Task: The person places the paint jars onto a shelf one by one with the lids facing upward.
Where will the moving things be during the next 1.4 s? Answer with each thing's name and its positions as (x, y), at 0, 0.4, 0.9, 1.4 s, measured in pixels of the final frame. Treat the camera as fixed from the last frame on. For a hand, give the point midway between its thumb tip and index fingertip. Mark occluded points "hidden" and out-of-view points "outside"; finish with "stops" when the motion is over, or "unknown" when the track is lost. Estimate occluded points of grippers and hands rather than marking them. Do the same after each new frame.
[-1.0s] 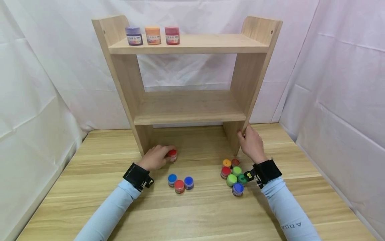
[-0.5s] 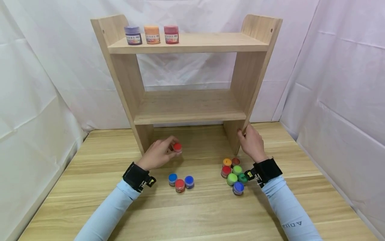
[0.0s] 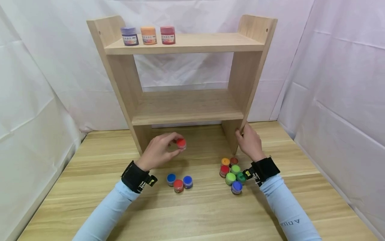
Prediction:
pinkish-red paint jar: (181, 144) (186, 131) (187, 111) (183, 73)
left hand: (182, 146) (187, 134) (187, 112) (185, 77)

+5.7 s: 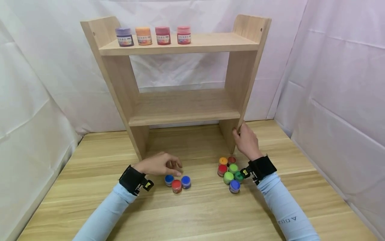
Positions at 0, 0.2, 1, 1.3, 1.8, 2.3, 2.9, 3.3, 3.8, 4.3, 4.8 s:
light blue paint jar: (169, 180) (169, 180) (169, 164) (169, 160) (169, 160) (170, 160) (170, 160) (170, 158) (174, 151) (180, 142) (184, 124)
left hand: (180, 174) (176, 183) (172, 167) (170, 163) (173, 163) (172, 162) (172, 163) (173, 162) (177, 153) (182, 143) (186, 125)

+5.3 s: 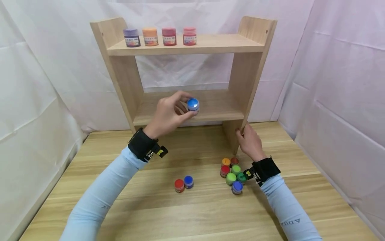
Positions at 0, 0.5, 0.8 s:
light blue paint jar: (192, 105) (191, 79) (193, 69)
left hand: (194, 106) (193, 79) (194, 70)

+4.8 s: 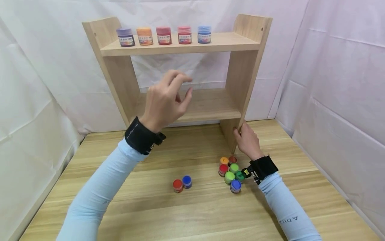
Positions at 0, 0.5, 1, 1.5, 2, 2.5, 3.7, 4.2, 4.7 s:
dark blue paint jar: (187, 181) (187, 181) (187, 181) (187, 181) (183, 170) (178, 162) (178, 162) (178, 160) (180, 152)
left hand: (190, 83) (186, 133) (189, 169) (191, 183) (187, 174) (180, 164) (180, 165) (180, 161) (181, 155)

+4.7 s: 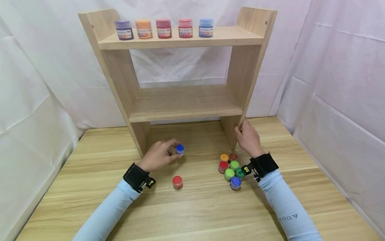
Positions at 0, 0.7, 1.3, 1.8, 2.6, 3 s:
dark blue paint jar: (180, 149) (182, 139) (188, 121) (196, 96) (214, 48) (223, 34)
left hand: (181, 152) (183, 142) (189, 123) (198, 97) (216, 46) (225, 29)

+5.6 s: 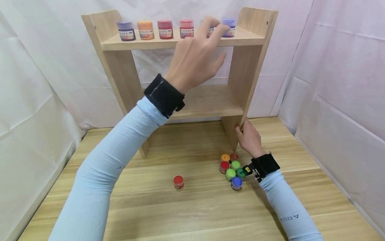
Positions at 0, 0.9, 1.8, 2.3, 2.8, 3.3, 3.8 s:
red paint jar: (179, 181) (179, 181) (179, 182) (180, 179) (179, 163) (178, 159) (177, 159)
left hand: (226, 37) (201, 128) (185, 185) (181, 185) (182, 168) (180, 163) (180, 164)

